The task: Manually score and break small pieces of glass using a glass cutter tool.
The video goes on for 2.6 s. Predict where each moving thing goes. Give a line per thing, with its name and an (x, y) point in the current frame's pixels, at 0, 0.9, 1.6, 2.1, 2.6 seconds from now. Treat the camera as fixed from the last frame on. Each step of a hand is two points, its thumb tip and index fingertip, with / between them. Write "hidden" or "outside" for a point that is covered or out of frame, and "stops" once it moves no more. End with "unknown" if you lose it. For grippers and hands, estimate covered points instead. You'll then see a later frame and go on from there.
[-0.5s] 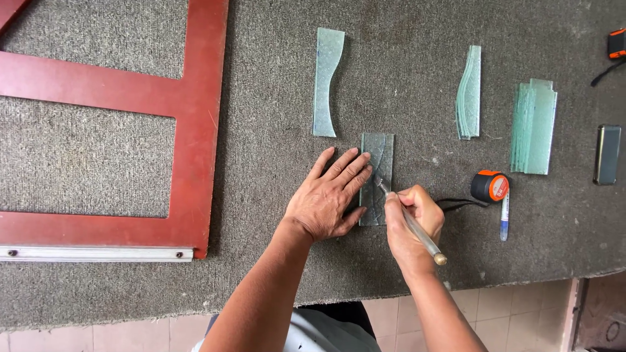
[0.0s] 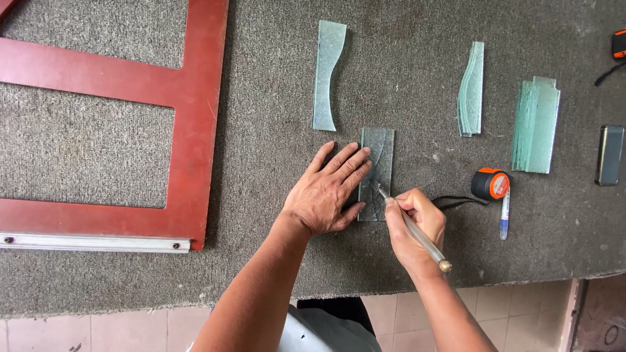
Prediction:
pen-style glass cutter: (415, 229) (422, 248) (387, 213) (368, 195) (431, 242)
rectangular clear glass piece: (377, 174) (377, 174) (377, 174) (375, 187) (454, 211)
left hand: (358, 206)/(369, 160) (359, 202)/(369, 157) (351, 197)/(352, 154) (348, 239)/(341, 230) (392, 233)/(385, 259)
right hand: (391, 202)/(392, 216) (399, 222)/(404, 239) (417, 221)/(413, 219) (357, 214)/(374, 204) (403, 239)/(404, 247)

